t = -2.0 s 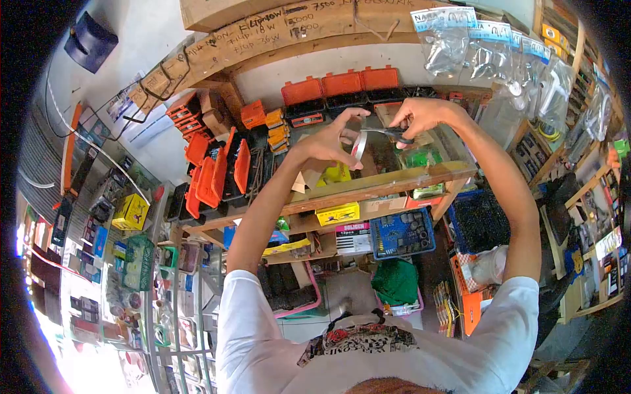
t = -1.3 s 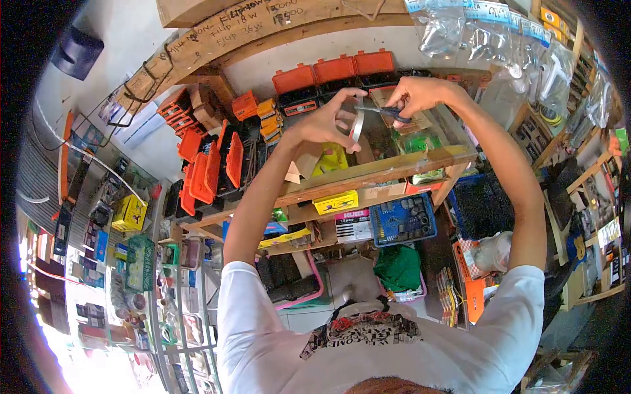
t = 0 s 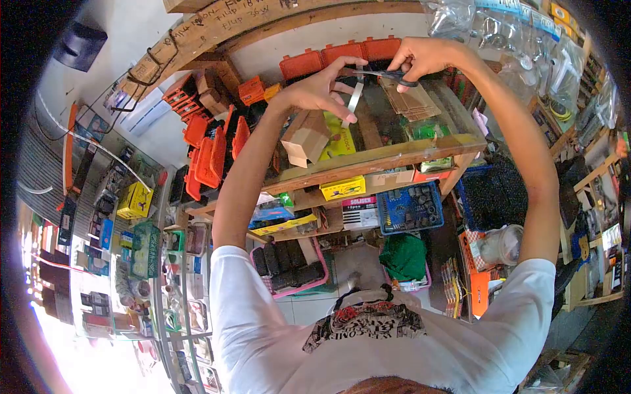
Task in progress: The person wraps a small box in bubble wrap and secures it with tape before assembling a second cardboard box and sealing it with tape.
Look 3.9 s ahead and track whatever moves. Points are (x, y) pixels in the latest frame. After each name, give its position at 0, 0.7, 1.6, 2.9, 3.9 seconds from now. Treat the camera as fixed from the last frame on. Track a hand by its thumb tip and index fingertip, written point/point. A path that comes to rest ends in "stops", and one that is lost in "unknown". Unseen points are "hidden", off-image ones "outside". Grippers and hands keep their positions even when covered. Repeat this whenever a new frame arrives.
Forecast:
roll of clear tape: (354, 98) (366, 123) (366, 140) (351, 138) (351, 138)
black-handled scissors: (388, 75) (403, 110) (406, 129) (366, 121) hidden
left hand: (352, 119)/(363, 65) (361, 147)/(381, 93) (375, 159)/(383, 112) (321, 190)/(313, 149) (315, 148)/(313, 125)
right hand: (404, 89)/(391, 80) (413, 120)/(404, 111) (411, 139)/(412, 128) (328, 157)/(339, 145) (333, 111)/(332, 107)

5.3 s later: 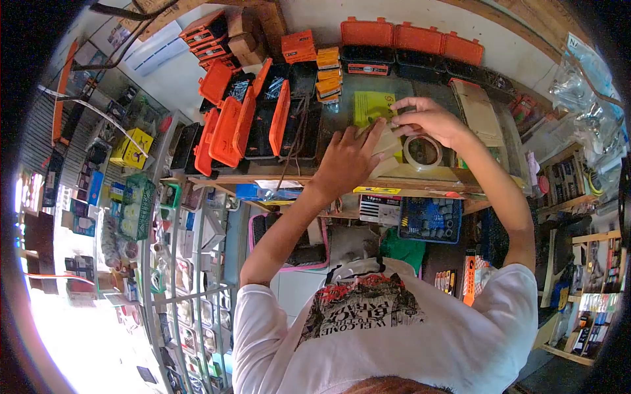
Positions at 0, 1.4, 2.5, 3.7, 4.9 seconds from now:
small brown cardboard box: (382, 146) (382, 144) (381, 143) (380, 147) (380, 127)
left hand: (379, 157)/(378, 120) (379, 156)/(382, 132) stops
right hand: (398, 120)/(393, 111) (395, 134)/(393, 130) (396, 115)/(421, 150) (388, 107)/(397, 134) (425, 154)/(428, 132)

